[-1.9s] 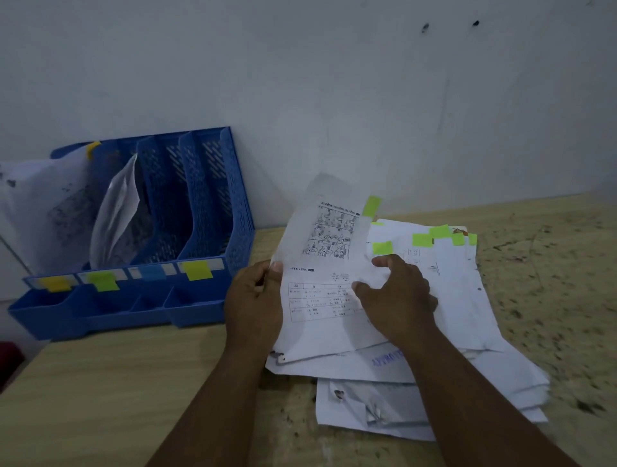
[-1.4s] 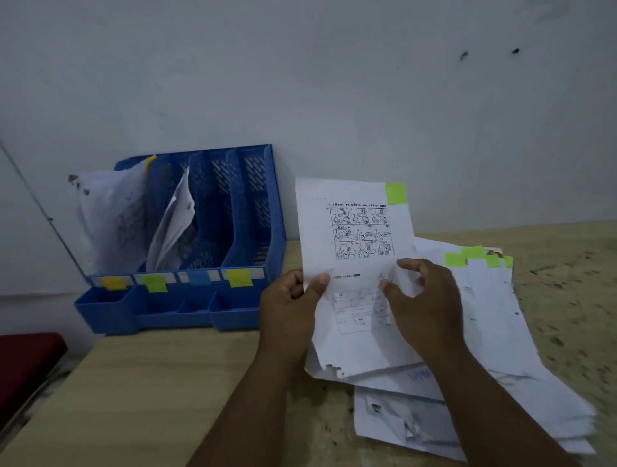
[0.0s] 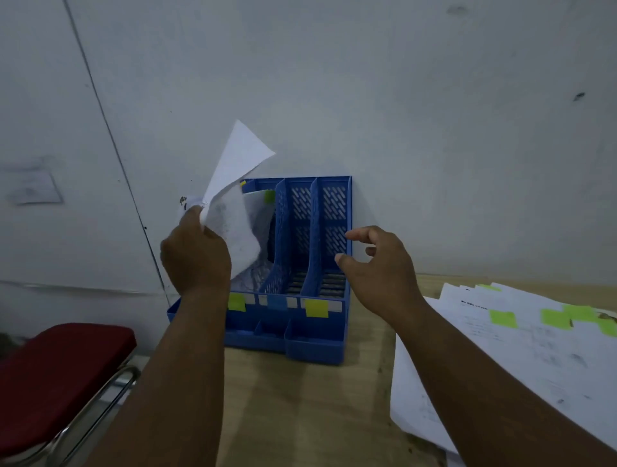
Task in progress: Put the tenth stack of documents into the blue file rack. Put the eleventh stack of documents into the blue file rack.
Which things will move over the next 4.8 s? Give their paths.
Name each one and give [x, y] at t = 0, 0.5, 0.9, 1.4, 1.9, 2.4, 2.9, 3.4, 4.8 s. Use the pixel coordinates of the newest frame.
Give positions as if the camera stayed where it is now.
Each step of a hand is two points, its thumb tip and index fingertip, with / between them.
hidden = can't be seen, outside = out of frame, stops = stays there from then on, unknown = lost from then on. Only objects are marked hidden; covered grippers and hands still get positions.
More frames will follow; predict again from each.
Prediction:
green-tabbed document with picture grid and table: [231, 207] [251, 196] [254, 192] [253, 220] [261, 232] stops
green-tabbed text document with blue stamp: [419, 390] [419, 390] [419, 390] [419, 390] [419, 390] [419, 390] [444, 376] [443, 371] [435, 338]
left hand: [196, 223]/[200, 205] [230, 219]/[228, 212] [239, 215]/[233, 211] [258, 237]/[244, 235] [317, 254]/[289, 230] [436, 343]/[418, 317] [428, 340]/[409, 318] [427, 342]/[404, 311] [414, 338]/[409, 324]
right hand: [339, 251]/[348, 232] [351, 255]/[359, 235] [357, 258]/[367, 240] [357, 266]/[365, 247] [391, 296]/[400, 274] [477, 357]/[485, 333] [470, 370]/[488, 344] [468, 378]/[497, 342] [498, 338]/[506, 308]

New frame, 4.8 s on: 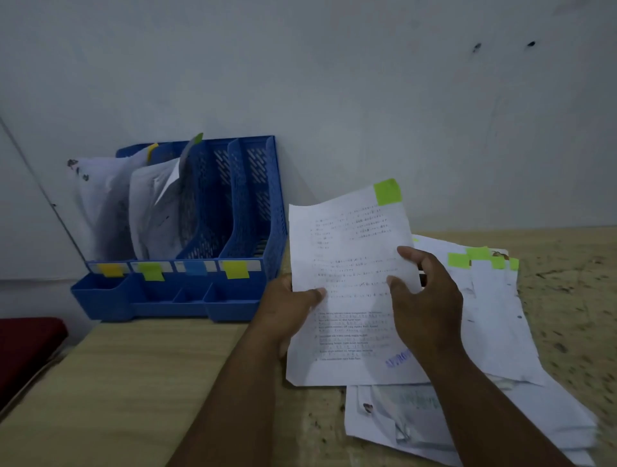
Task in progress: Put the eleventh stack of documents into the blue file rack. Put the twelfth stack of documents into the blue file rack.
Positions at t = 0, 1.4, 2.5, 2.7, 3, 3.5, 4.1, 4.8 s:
green-tabbed text document with blue stamp: [353, 287] [190, 188] [158, 186] [165, 189] [165, 181] [159, 197] [158, 206] [158, 206]
left hand: [325, 286]/[322, 274] [129, 193]/[139, 190] [134, 193]/[140, 197] [160, 231]/[162, 232] [157, 185]/[145, 187] [138, 211]/[139, 226] [219, 207]/[200, 217] [378, 304]/[362, 278]
right hand: [395, 276]/[401, 249] [245, 228]/[254, 201] [243, 227]/[250, 202] [245, 228]/[252, 203] [249, 232]/[256, 207] [260, 237]/[267, 212] [300, 252]/[308, 225] [416, 309]/[439, 282]

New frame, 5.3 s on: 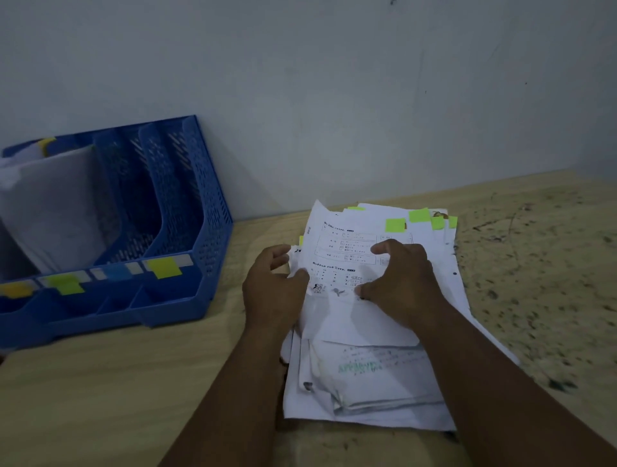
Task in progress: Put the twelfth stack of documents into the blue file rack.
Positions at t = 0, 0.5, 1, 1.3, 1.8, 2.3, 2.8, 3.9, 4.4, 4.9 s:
green-tabbed worksheet with tables and small cartoons: [353, 275] [343, 262] [326, 252] [314, 242] [252, 194] [89, 179] outside [58, 187] [67, 199] [55, 193]
left hand: [303, 270]/[292, 247] [293, 273]/[297, 256] [293, 267]/[292, 252] [282, 255]/[283, 247] [228, 225]/[227, 217] [52, 191]/[56, 184] outside [17, 191]/[34, 206] [42, 210]/[46, 222] [60, 202]/[16, 196]
right hand: [355, 290]/[373, 251] [349, 281]/[385, 242] [366, 252]/[372, 219] [353, 249]/[359, 217] [293, 210]/[295, 175] [205, 214]/[218, 178] [181, 218]/[188, 188] [177, 224]/[186, 195] [183, 220]/[191, 188] [191, 220]/[200, 188]

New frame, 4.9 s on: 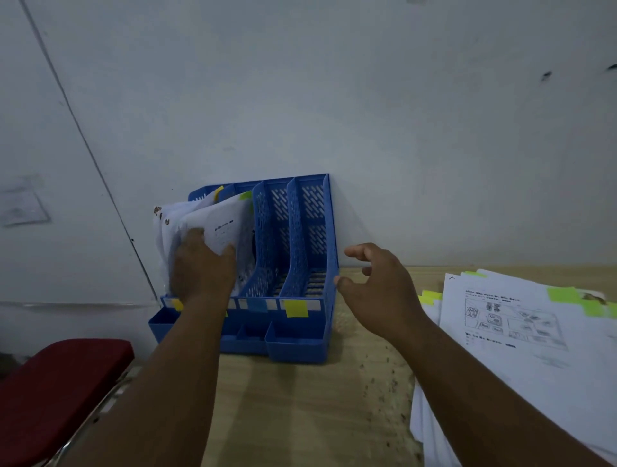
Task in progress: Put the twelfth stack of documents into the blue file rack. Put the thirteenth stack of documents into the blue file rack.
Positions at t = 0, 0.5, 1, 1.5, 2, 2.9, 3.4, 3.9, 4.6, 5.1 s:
green-tabbed worksheet with tables and small cartoons: [228, 234] [232, 249] stops
green-tabbed worksheet with map drawing: [519, 342] [519, 342] [519, 342] [519, 342] [522, 343] [512, 332] [511, 328] [515, 331] [500, 303] [459, 289]
left hand: [231, 242]/[204, 234] [373, 266]/[361, 247] [473, 335]/[459, 318] [476, 350]/[463, 328] [442, 333]/[451, 321] [432, 327]/[442, 315] [431, 325]/[438, 314] [434, 326]/[440, 316] [450, 297]/[412, 288] [429, 296]/[420, 284]
right hand: [337, 273]/[347, 245] [408, 299]/[430, 273] [494, 342]/[529, 308] [502, 366]/[539, 327] [501, 375]/[544, 335] [536, 360]/[567, 322] [549, 348]/[593, 323] [593, 348]/[579, 354] [571, 287]/[556, 299] [521, 258]/[517, 262]

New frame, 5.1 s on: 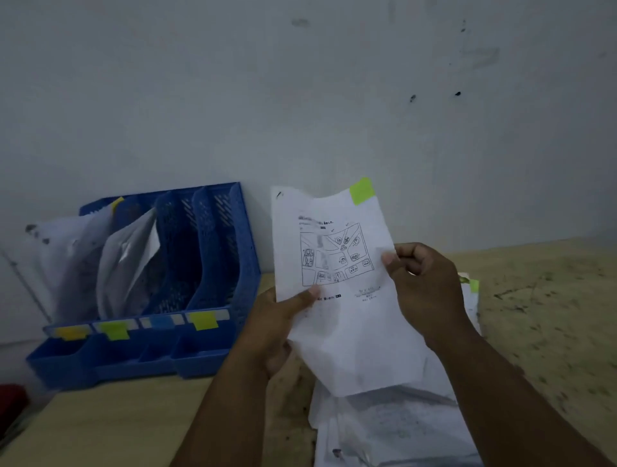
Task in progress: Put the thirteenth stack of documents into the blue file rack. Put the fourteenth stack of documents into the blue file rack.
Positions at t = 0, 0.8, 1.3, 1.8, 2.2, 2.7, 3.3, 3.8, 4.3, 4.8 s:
green-tabbed worksheet with map drawing: [342, 284] [153, 232] [106, 205] [113, 208] [116, 216] [154, 233] [127, 247] [119, 260] stops
left hand: [318, 293]/[315, 283] [108, 254]/[100, 240] [71, 245]/[65, 237] [72, 243]/[71, 234] [91, 232]/[91, 228] [128, 278]/[135, 291] [95, 261]/[109, 282] [143, 278]/[125, 289] [332, 316]/[327, 309] [360, 342]/[343, 318]
right hand: [388, 253]/[386, 256] [208, 275]/[225, 247] [144, 283]/[141, 263] [122, 285]/[126, 263] [149, 272]/[152, 249] [168, 273]/[177, 252] [177, 276]/[186, 254] [236, 284]/[242, 258] [352, 317]/[359, 300] [377, 334]/[398, 313]

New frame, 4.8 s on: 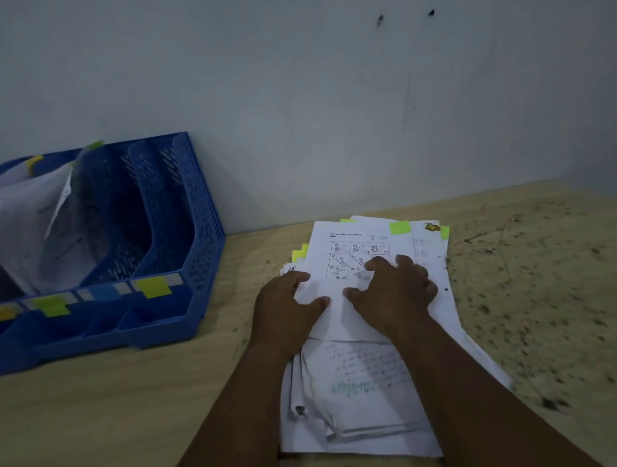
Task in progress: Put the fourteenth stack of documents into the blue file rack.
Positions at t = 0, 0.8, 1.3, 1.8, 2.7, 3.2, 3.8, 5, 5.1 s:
green-tabbed worksheet with nine cartoon panels: [355, 277] [347, 266] [326, 249] [282, 225] outside [5, 170] [25, 165] [59, 196] [63, 197]
left hand: [327, 295]/[309, 273] [295, 280]/[291, 252] [273, 283]/[276, 257] [255, 260]/[252, 245] outside outside outside [7, 231]/[32, 250] [9, 243]/[31, 257]
right hand: [345, 286]/[367, 263] [349, 277]/[381, 246] [358, 254]/[364, 230] [312, 234]/[310, 212] [109, 249]/[111, 214] [82, 254]/[76, 220] [52, 244]/[55, 239] [26, 221]/[45, 205] [22, 232]/[44, 214]

